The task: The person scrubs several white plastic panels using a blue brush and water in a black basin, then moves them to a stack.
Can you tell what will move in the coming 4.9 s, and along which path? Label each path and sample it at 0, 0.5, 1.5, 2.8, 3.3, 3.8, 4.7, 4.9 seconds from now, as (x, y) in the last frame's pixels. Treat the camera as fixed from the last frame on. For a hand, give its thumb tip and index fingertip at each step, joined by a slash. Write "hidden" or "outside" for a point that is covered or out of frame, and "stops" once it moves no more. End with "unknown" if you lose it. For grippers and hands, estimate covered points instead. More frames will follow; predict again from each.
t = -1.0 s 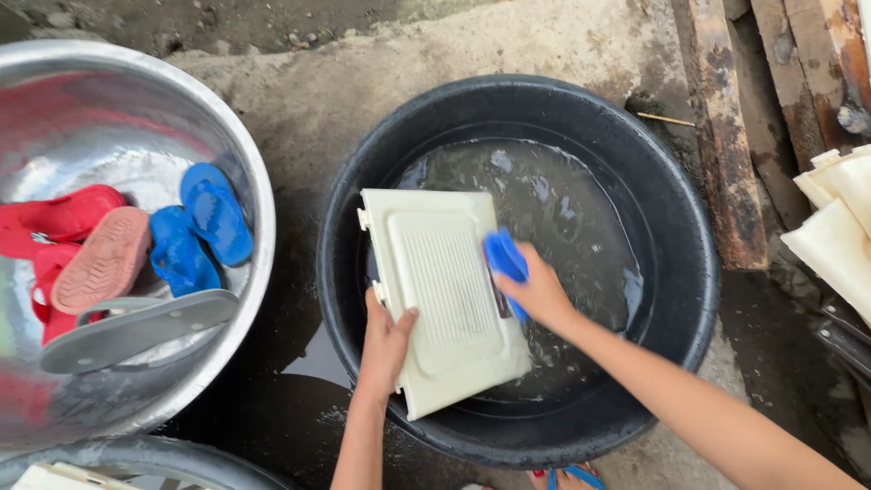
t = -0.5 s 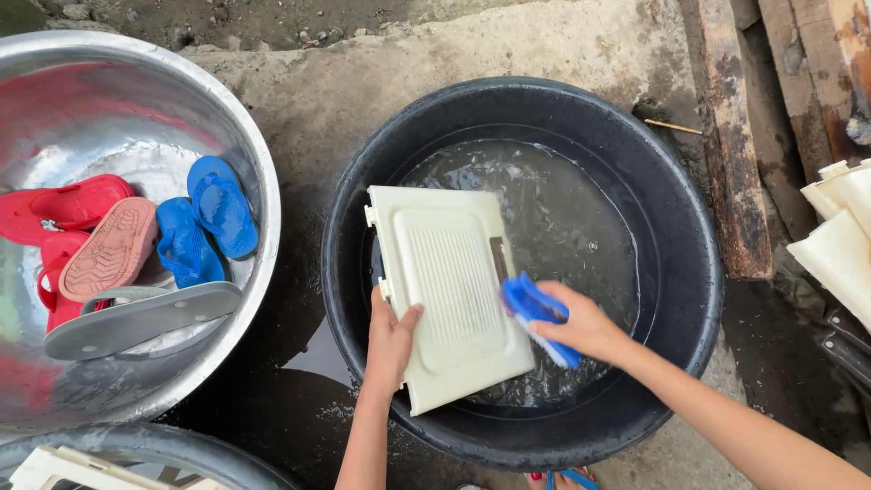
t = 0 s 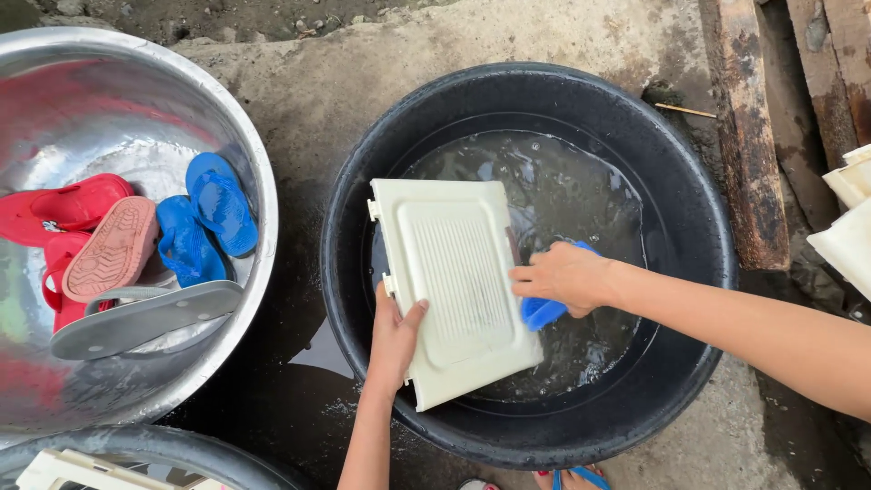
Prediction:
white plastic panel: (456, 289) (453, 287) (433, 255) (494, 362) (483, 316) (468, 314) (496, 350) (479, 371)
blue scrub brush: (553, 297) (510, 261) (448, 302) outside (543, 414) (546, 138) (432, 430) (486, 248)
left hand: (423, 301)/(401, 271) (421, 304)/(401, 279) (407, 303)/(383, 273) (563, 401)/(475, 347) (504, 423)/(492, 376) (451, 406)/(440, 381) (403, 437)/(386, 390) (401, 487)/(382, 423)
right hand: (573, 305)/(522, 290) (503, 269)/(505, 231) (430, 317)/(418, 254) outside/(474, 479) (553, 466)/(508, 365) (531, 142)/(544, 69) (420, 404)/(404, 337) (453, 291)/(461, 217)

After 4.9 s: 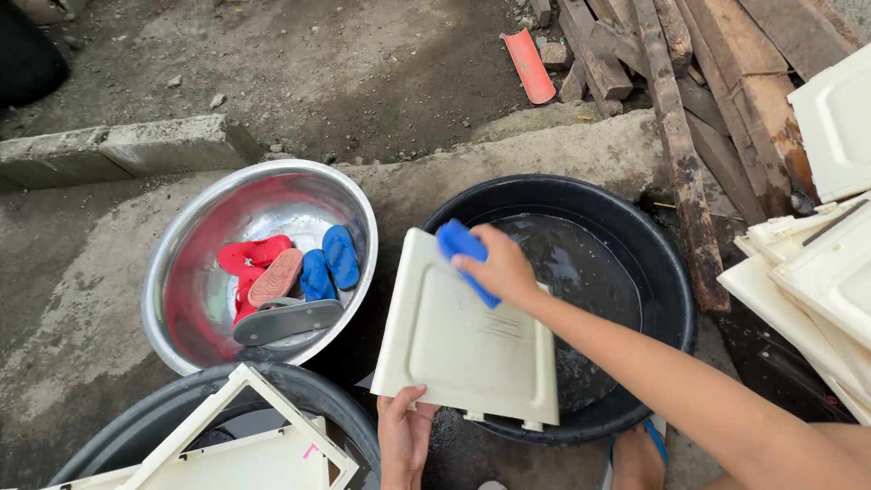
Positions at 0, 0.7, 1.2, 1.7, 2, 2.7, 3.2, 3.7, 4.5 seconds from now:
white plastic panel: (467, 333) (449, 316) (483, 346) (477, 315) (472, 308) (475, 289) (480, 293) (482, 294) (478, 306)
blue scrub brush: (467, 257) (493, 235) (516, 417) (538, 312) (524, 300) (501, 313) (451, 282) (435, 307) (537, 281)
left hand: (416, 384)/(411, 362) (400, 391)/(394, 357) (425, 350)/(413, 331) (444, 350)/(419, 327) (435, 350)/(416, 320) (427, 313)/(437, 314) (450, 340)/(438, 319) (450, 343)/(437, 319) (448, 344)/(437, 312)
right hand: (448, 273)/(458, 244) (492, 213)/(481, 224) (504, 407)/(497, 385) (529, 322)/(540, 292) (520, 313)/(534, 286) (501, 321)/(523, 308) (445, 300)/(453, 278) (430, 308)/(441, 281) (530, 290)/(547, 271)

